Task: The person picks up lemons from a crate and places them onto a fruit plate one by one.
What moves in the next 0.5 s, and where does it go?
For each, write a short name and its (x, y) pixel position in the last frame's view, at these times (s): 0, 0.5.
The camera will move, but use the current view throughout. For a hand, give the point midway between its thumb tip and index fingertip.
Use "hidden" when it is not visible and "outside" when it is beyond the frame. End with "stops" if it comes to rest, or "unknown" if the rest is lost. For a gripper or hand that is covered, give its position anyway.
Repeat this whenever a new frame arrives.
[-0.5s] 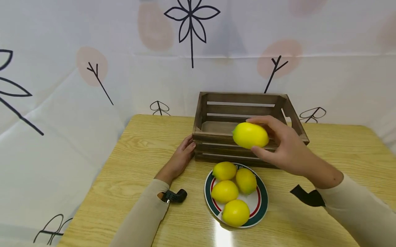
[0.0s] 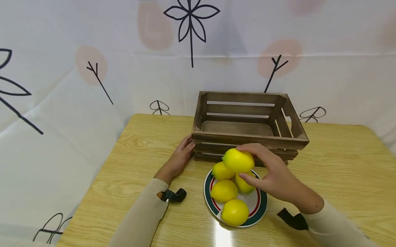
yellow lemon: (238, 161) (232, 173)
right hand: (245, 164) (237, 177)

